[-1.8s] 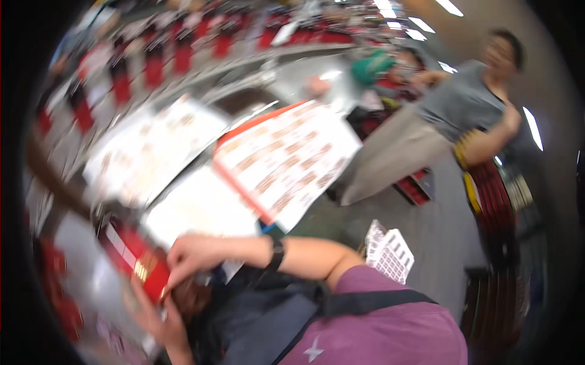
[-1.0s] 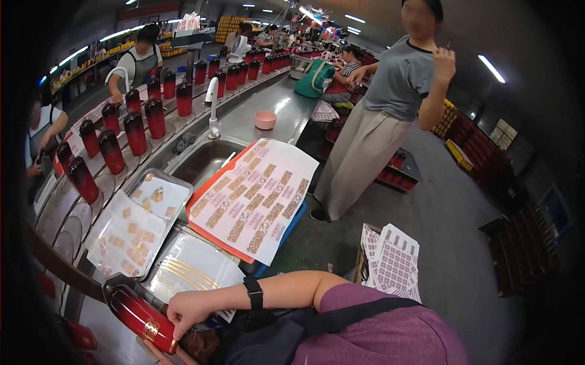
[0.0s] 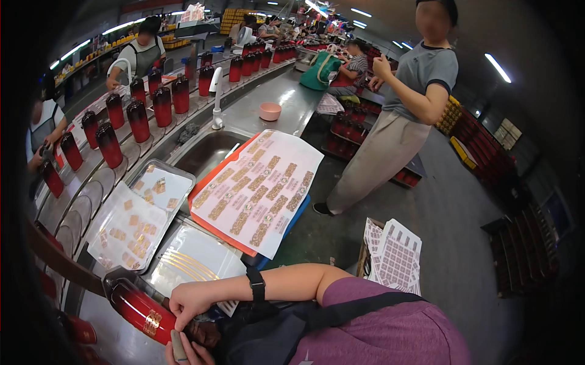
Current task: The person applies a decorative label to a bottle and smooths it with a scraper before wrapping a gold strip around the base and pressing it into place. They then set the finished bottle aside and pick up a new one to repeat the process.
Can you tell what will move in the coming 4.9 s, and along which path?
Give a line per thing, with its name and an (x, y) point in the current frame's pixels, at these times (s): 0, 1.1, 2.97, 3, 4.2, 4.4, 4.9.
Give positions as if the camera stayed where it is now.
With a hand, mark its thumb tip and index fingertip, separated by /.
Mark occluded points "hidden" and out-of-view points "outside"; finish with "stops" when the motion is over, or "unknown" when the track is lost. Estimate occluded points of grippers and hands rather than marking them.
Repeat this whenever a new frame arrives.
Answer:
thin gold strip: (174, 332) (173, 338) (182, 329) (183, 329) (186, 328) (187, 324) (183, 329)
left hand: (188, 347)/(178, 337) (191, 345)/(180, 335) (186, 332)/(147, 324) (186, 332)/(147, 324) (202, 339)/(196, 328) (199, 345)/(191, 334) (183, 329)/(152, 320)
right hand: (180, 331)/(189, 320) (180, 333)/(189, 321) (189, 318)/(196, 314) stops

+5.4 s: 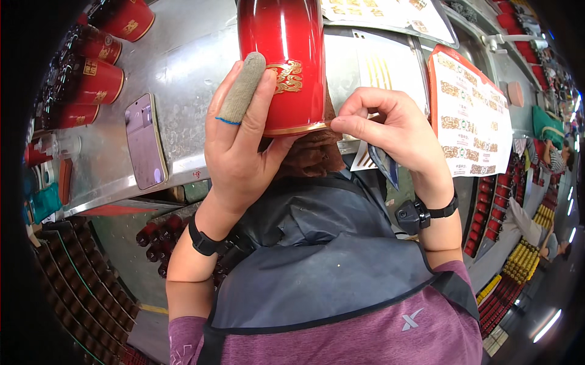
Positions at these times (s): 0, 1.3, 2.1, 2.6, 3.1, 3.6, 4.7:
dark blue scraper: (384, 164) (375, 155) (385, 165) (376, 157) (373, 158) (377, 165) (374, 161)
left hand: (295, 128)/(274, 72) (285, 166)/(298, 151) (295, 131)/(269, 71) (282, 147)/(273, 112) (281, 162)/(300, 147) (292, 125)/(288, 71) (295, 157)/(316, 147)

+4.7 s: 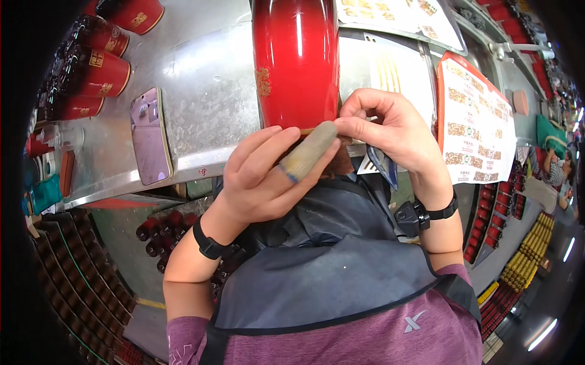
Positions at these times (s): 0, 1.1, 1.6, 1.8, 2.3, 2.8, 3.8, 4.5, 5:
thin gold strip: (307, 130) (302, 130) (301, 129) (301, 127) (308, 124) (309, 125) (307, 128) (318, 124) (312, 125)
dark blue scraper: (383, 165) (385, 167) (393, 149) (381, 148) (380, 131) (358, 134) (360, 142) (363, 138) (363, 138)
left hand: (304, 158)/(326, 149) (302, 129)/(263, 67) (291, 127)/(254, 72) (278, 143)/(262, 103) (296, 130)/(291, 86) (290, 140)/(296, 112) (300, 149)/(325, 134) (297, 150)/(312, 128) (296, 154)/(304, 130)
right hand: (335, 128)/(341, 128) (336, 124)/(338, 127) (355, 100)/(348, 101) (341, 96)/(329, 86) (384, 83)/(354, 92) (364, 129)/(358, 101) (364, 136)/(359, 108) (367, 129)/(363, 104) (368, 129)/(363, 103)

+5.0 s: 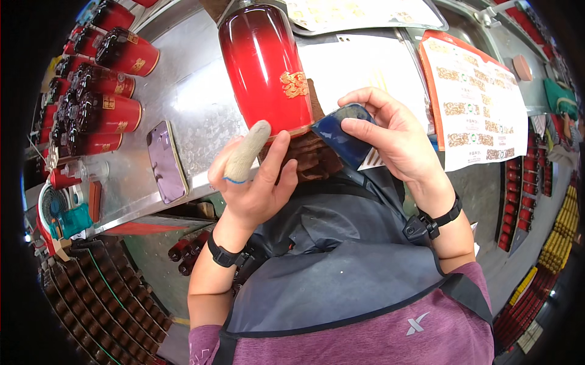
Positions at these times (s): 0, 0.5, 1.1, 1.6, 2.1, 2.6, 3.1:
thin gold strip: (296, 131) (289, 135) (296, 132) (281, 137) (295, 132) (296, 136) (298, 131)
left hand: (289, 160)/(288, 137) (297, 157)/(306, 134) (280, 161)/(282, 137) (292, 162)/(307, 142) (282, 167)/(291, 148) stops

